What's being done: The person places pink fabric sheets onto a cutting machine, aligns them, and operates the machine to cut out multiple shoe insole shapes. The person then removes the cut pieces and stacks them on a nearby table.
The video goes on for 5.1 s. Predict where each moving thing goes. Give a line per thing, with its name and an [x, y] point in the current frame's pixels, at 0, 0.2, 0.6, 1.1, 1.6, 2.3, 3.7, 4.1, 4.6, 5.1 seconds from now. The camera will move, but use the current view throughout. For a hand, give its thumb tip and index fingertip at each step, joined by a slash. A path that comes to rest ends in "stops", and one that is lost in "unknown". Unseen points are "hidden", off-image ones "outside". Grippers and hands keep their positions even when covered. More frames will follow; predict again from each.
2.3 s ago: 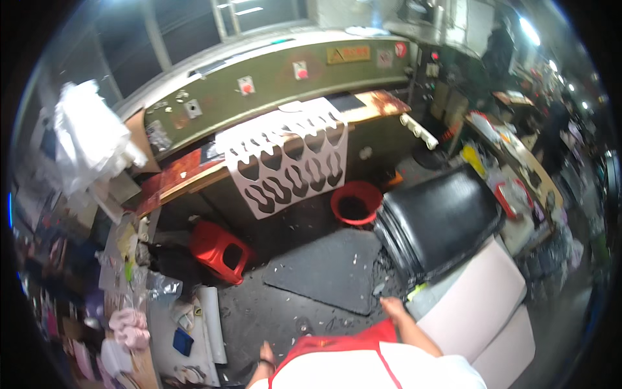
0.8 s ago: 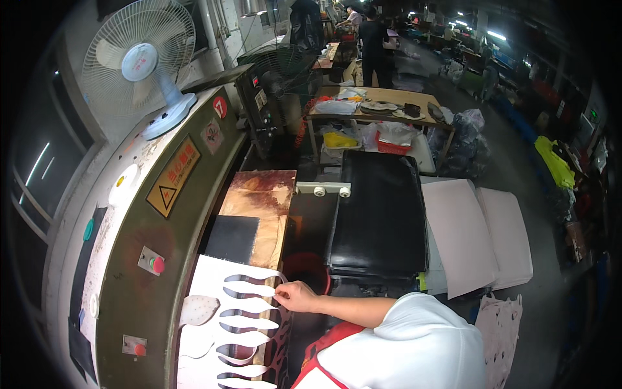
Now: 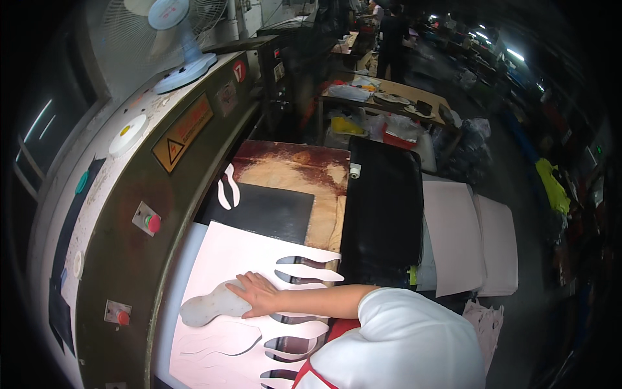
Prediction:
pink sheet with cut-outs: [251, 311] [248, 317] [235, 336] [232, 340] [240, 337] [245, 304] [231, 330] [242, 344] [240, 338] [229, 333]
grey sole-shaped cutting die: [216, 303] [211, 304] [204, 269] [224, 268] [232, 260] [232, 260] [237, 251] [215, 244] stops
wooden sliding press table with cutting board: [253, 292] [253, 292] [253, 292] [253, 292] [253, 292] [253, 292] [255, 331] [255, 333] [243, 328] [256, 333]
right hand: [248, 318]/[228, 286] [246, 316]/[225, 288] [236, 281]/[233, 252] [260, 271]/[240, 243] [291, 227]/[293, 217] [287, 246]/[292, 244] [267, 250]/[269, 219] [206, 220]/[213, 183] [185, 239]/[187, 195] [268, 233]/[282, 238]

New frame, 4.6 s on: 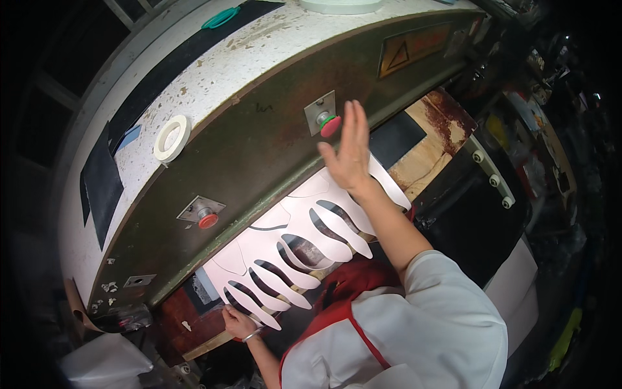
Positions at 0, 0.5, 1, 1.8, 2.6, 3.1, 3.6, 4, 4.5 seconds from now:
pink sheet with cut-outs: [296, 238] [293, 232] [279, 225] [275, 201] [324, 198] [331, 225] [300, 270] [302, 274] [305, 286]
grey sole-shaped cutting die: [341, 161] [341, 161] [330, 172] [401, 130] [421, 176] stops
bunch of pink cut shoe pieces: hidden hidden hidden hidden hidden [236, 188] [201, 337] [292, 308] [136, 347]
wooden sliding press table with cutting board: [306, 233] [302, 230] [280, 225] stops
left hand: [227, 305]/[228, 305] [226, 305]/[228, 306] [226, 312]/[232, 311] [229, 306]/[230, 305] [328, 219]/[322, 203] [228, 235]/[229, 220] [207, 372]/[189, 353] [327, 302]/[326, 299] [155, 385]/[143, 370]
right hand: [321, 144]/[352, 106] [379, 170]/[383, 178] [366, 193]/[378, 170] [402, 157]/[417, 138] [345, 228]/[328, 221] [364, 258]/[357, 232] [326, 281]/[328, 275] [343, 284]/[345, 280] [333, 298]/[333, 295]

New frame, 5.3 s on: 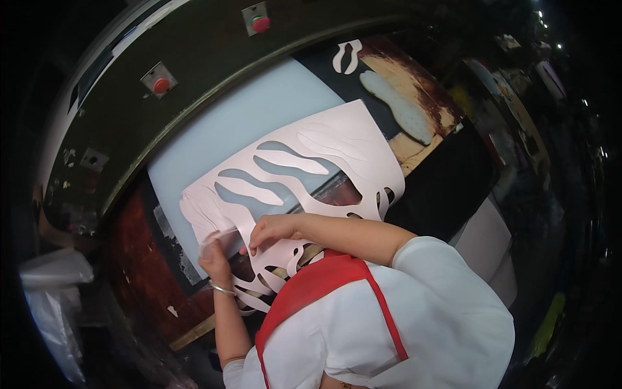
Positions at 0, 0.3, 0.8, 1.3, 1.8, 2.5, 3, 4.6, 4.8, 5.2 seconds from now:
pink sheet with cut-outs: [292, 190] [282, 194] [308, 187] [276, 196] [281, 316] outside outside [428, 355] stops
bunch of pink cut shoe pieces: [209, 222] [110, 256] [156, 281] [171, 271] stops
whole pink sheet: [490, 324] [490, 324] [490, 324] [490, 324] [490, 324] [490, 324] [490, 324] [480, 316] stops
left hand: [215, 238]/[216, 233] [93, 296]/[98, 289] [193, 281]/[184, 270] [235, 275]/[215, 281] [303, 388]/[303, 386] outside outside [428, 300]/[428, 297] [433, 300]/[432, 297] [440, 296]/[437, 296]
right hand: [252, 249]/[251, 255] [308, 215]/[301, 202] [386, 143]/[395, 128] [359, 102]/[365, 99] [249, 191]/[241, 169] outside outside [403, 355]/[400, 352] [412, 356]/[408, 354] [409, 354]/[407, 351]

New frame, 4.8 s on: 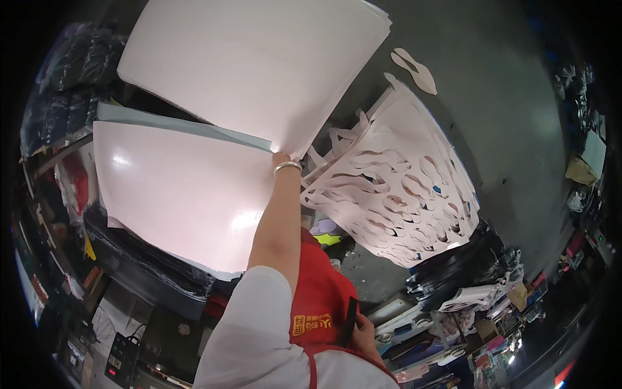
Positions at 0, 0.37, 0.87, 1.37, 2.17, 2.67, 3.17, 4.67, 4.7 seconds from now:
whole pink sheet: [258, 63] [258, 65] [253, 56] [140, 60] outside outside outside outside outside
left hand: [288, 153]/[285, 153] [273, 153]/[278, 151] [263, 130]/[277, 137] [178, 125]/[214, 141] outside outside outside outside outside
right hand: [349, 320]/[348, 315] [347, 320]/[343, 316] [349, 316]/[346, 313] [385, 307]/[383, 305] [416, 246]/[415, 239] outside outside [205, 380]/[205, 378] [205, 383]/[205, 381]

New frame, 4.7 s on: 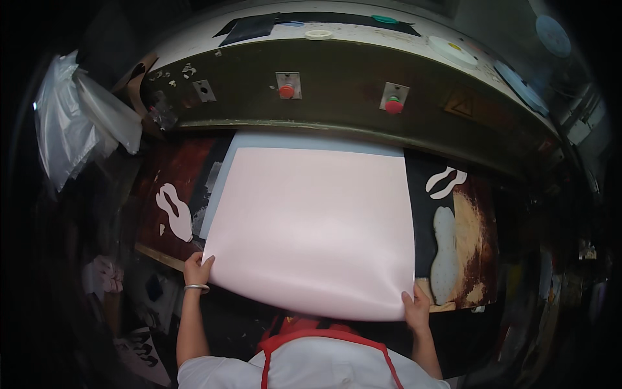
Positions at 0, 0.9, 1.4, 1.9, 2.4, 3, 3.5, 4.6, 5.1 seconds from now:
grey sole-shaped cutting die: [444, 255] [444, 255] [444, 250] [429, 239] [246, 182] [248, 195] hidden [237, 211] [265, 229]
whole pink sheet: [313, 230] [310, 206] [316, 203] [304, 198] [303, 241] stops
wooden sliding press table with cutting board: [316, 219] [316, 219] [316, 219] [316, 219] [316, 219] [283, 226] [288, 218] [279, 252] [282, 270]
left hand: [212, 261]/[207, 260] [216, 227]/[209, 224] [205, 212]/[201, 211] [214, 220]/[211, 211] [223, 226]/[222, 216] [217, 224]/[215, 212] [226, 204]/[225, 205] [200, 289]/[199, 291] [202, 322]/[201, 322]
right hand: [404, 294]/[404, 280] [399, 262]/[409, 259] [430, 286]/[453, 267] [414, 282]/[445, 257] [246, 221]/[257, 191] [309, 193]/[335, 176] [402, 137]/[442, 142] [220, 252]/[236, 209] [256, 281]/[275, 236]

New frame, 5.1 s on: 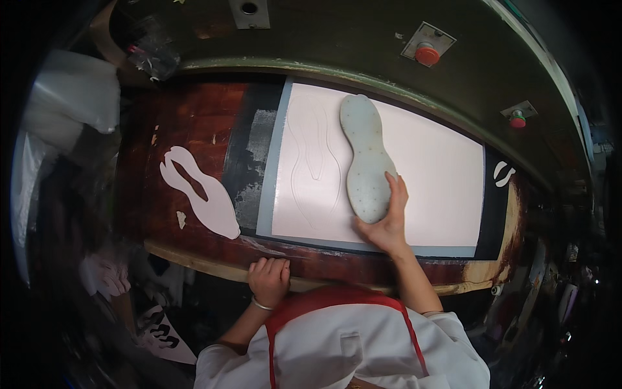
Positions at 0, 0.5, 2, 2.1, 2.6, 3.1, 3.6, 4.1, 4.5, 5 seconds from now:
grey sole-shaped cutting die: [367, 159] [370, 141] hidden hidden [410, 86] [407, 91] [406, 63] [404, 38] [405, 59] [459, 106]
wooden sliding press table with cutting board: [360, 190] [366, 192] [258, 62] [261, 70] [365, 131] [358, 154] [364, 128] [366, 123] [362, 124] [360, 153]
left hand: [286, 262]/[284, 262] [285, 220]/[282, 223] [301, 132]/[296, 141] [299, 148]/[293, 155] [280, 190]/[276, 195] [273, 183]/[271, 190] [287, 78]/[283, 87] [278, 88]/[273, 98] [279, 166]/[275, 173] [285, 234]/[281, 236]
right hand: [358, 215]/[388, 172] [446, 138]/[485, 133] [297, 144]/[294, 116] [306, 138]/[302, 104] [402, 140]/[433, 100] [418, 103]/[457, 80] [489, 25]/[519, 36] [457, 112]/[456, 111] [406, 88]/[432, 56] [460, 156]/[489, 128]

